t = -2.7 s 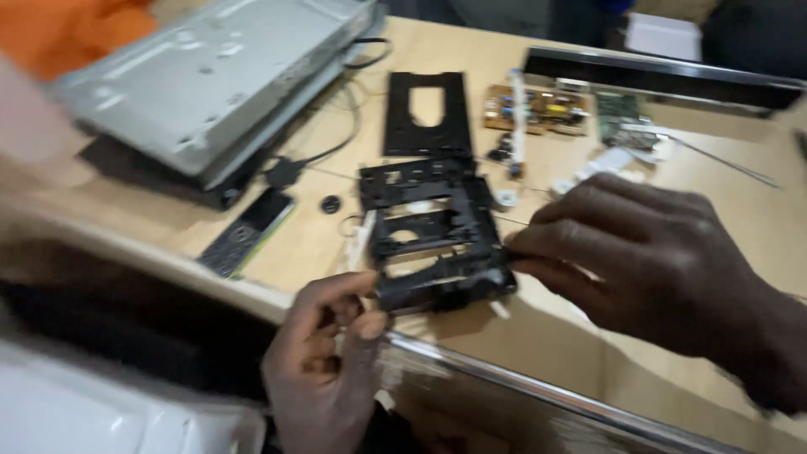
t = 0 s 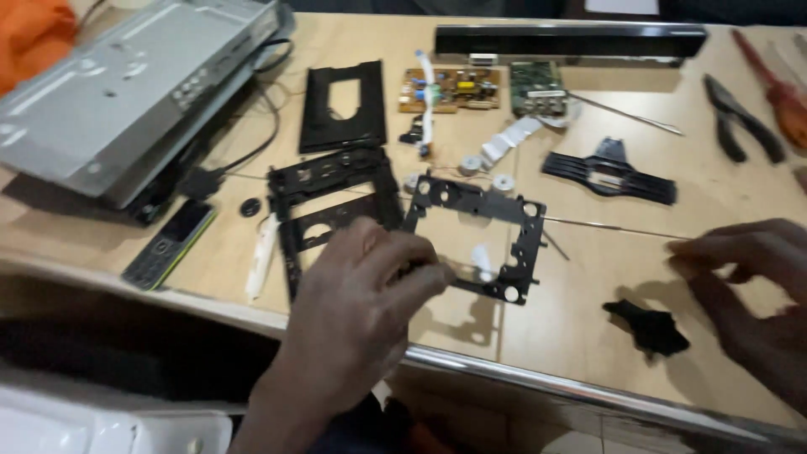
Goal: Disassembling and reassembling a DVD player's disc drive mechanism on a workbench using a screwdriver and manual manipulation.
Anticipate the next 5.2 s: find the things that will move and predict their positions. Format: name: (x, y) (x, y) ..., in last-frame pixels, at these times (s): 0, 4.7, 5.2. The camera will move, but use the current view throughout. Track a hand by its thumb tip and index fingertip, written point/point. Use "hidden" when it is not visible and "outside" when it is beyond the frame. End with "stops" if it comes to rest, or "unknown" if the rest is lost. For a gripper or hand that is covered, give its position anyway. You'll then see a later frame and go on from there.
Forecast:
large black plastic drive chassis: (335, 212) (339, 221) (356, 196)
small black rectangular plastic frame: (473, 240) (586, 289) (586, 289)
black cloth scrap: (647, 328) (721, 304) (721, 305)
left hand: (399, 294)/(449, 270) (294, 301)/(302, 296) (301, 322)/(305, 321)
right hand: (689, 263)/(675, 252) (753, 319)/(745, 302) (646, 341)/(638, 308)

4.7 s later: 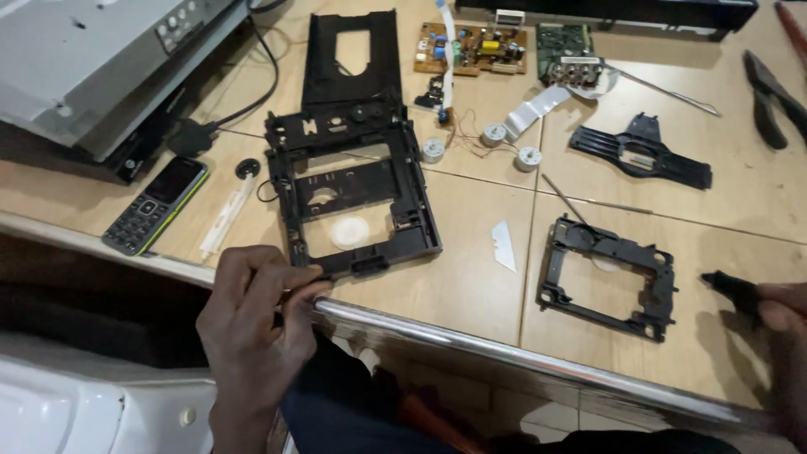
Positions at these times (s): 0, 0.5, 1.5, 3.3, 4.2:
large black plastic drive chassis: (353, 189) (380, 161) (503, 199) (647, 296) (659, 275)
small black rectangular plastic frame: (608, 277) (608, 277) hidden (441, 213) (433, 196)
black cloth scrap: (739, 294) (746, 295) (771, 297) stops
left hand: (305, 275)/(314, 270) (315, 299)/(321, 298) (428, 317)/(425, 314) (432, 256)/(414, 195) (422, 236)/(410, 172)
right hand: (771, 311)/(762, 293) (675, 331)/(668, 297) (592, 294)/(586, 254) (768, 382)/(752, 349) (769, 343)/(754, 349)

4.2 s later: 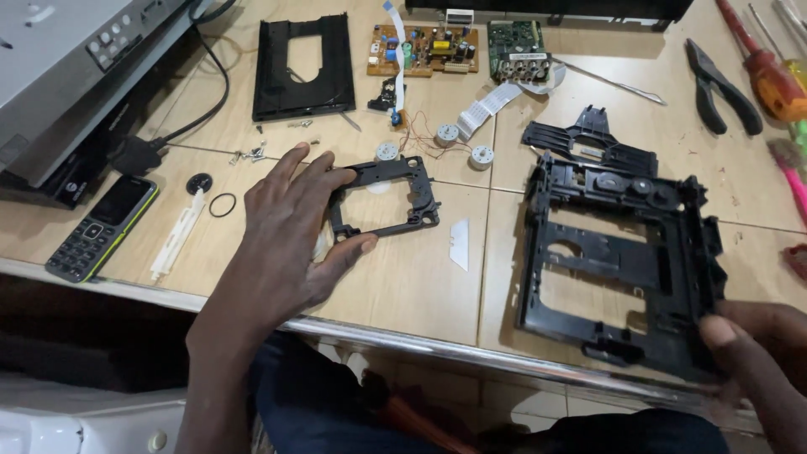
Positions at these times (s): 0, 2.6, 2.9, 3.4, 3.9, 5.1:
large black plastic drive chassis: (615, 262) (551, 263) stops
small black rectangular plastic frame: (383, 199) (368, 207) stops
white slotted plastic slider: (178, 235) (464, 221) (527, 146) (540, 183) (545, 209) (541, 204)
left hand: (370, 241)/(355, 178) (410, 211)/(409, 226) (493, 116)/(485, 141) (530, 156)/(518, 173) (523, 196)/(522, 190) (524, 194)/(521, 187)
right hand: (713, 322)/(702, 328) (641, 289)/(659, 217) (582, 184)/(582, 144) (589, 187)/(572, 183) (589, 195)/(566, 195) (579, 197)/(564, 183)

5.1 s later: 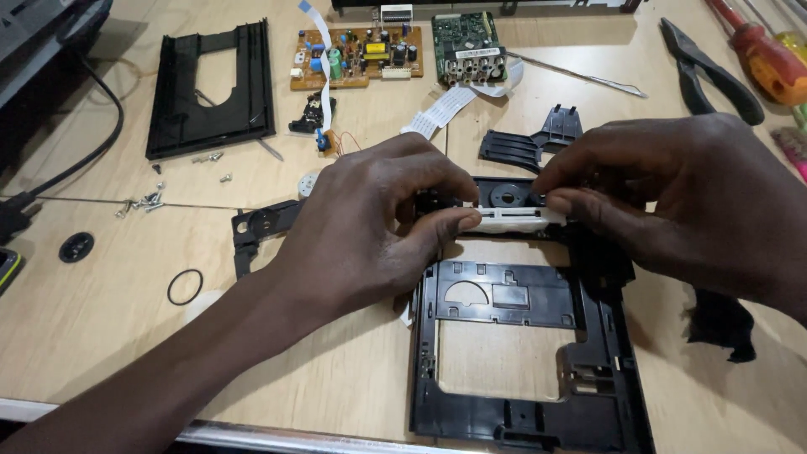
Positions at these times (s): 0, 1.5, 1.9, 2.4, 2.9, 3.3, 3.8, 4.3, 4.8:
large black plastic drive chassis: (523, 309) (531, 269) (532, 237) (531, 245) (533, 246) (541, 247) (552, 252) (546, 253) (532, 239)
white slotted plastic slider: (509, 218) (499, 206) (496, 200) (486, 205) (492, 204) (493, 206) (499, 206) (498, 203) (485, 205)
left hand: (479, 213)/(476, 202) (441, 188)/(476, 179) (417, 189)/(470, 160) (419, 179)/(467, 154) (420, 178)/(467, 159) (425, 177)/(474, 159) (432, 179)/(480, 159) (459, 206)/(486, 171) (461, 201)/(485, 169)
right hand: (555, 207)/(534, 191) (543, 223)/(543, 206) (530, 217)/(516, 200) (541, 224)/(500, 198) (521, 210)/(497, 198) (507, 229)/(508, 208) (507, 228)/(514, 210) (512, 223)/(513, 217) (510, 237)/(518, 229)

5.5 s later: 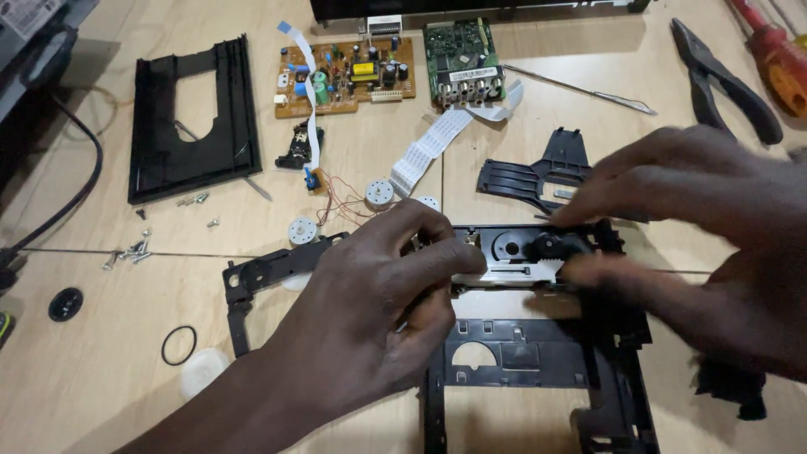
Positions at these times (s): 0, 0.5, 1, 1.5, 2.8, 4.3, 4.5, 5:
left hand: (433, 282)/(487, 272) (434, 300)/(504, 273) (429, 289)/(498, 269) (440, 297)/(498, 273) (440, 283)/(481, 265) (449, 287)/(484, 225) (445, 290)/(476, 242) (439, 252)/(451, 208)
right hand: (567, 271)/(561, 214) (551, 308)/(530, 233) (552, 308)/(533, 233) (554, 306)/(531, 236) (553, 307)/(537, 240) (637, 170)/(639, 137) (621, 178)/(616, 155) (623, 180)/(615, 163)

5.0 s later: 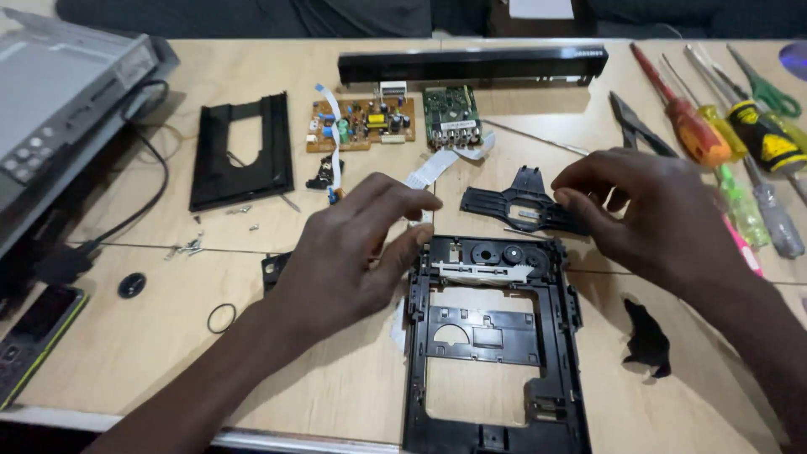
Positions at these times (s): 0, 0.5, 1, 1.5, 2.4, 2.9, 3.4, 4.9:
large black plastic drive chassis: (494, 343) (494, 343) (494, 343) (494, 343) (496, 335) (489, 329) (466, 320) (434, 310)
small round motors wired to a ribbon connector: (382, 213) (382, 213) (382, 213) (382, 213) (417, 217) (418, 217) hidden hidden
left hand: (428, 231)/(437, 208) (438, 109)/(443, 96) (379, 187)/(388, 172) (352, 170)/(357, 162) (409, 234)/(418, 208) (393, 227)/(415, 204) (383, 221)/(433, 211) (380, 211)/(422, 213)
right hand: (565, 203)/(560, 191) (569, 195)/(562, 187) (548, 209)/(546, 199) (530, 208)/(530, 201) (499, 299)/(475, 232) (496, 297)/(482, 223) (470, 280)/(460, 217) (433, 272)/(425, 217)

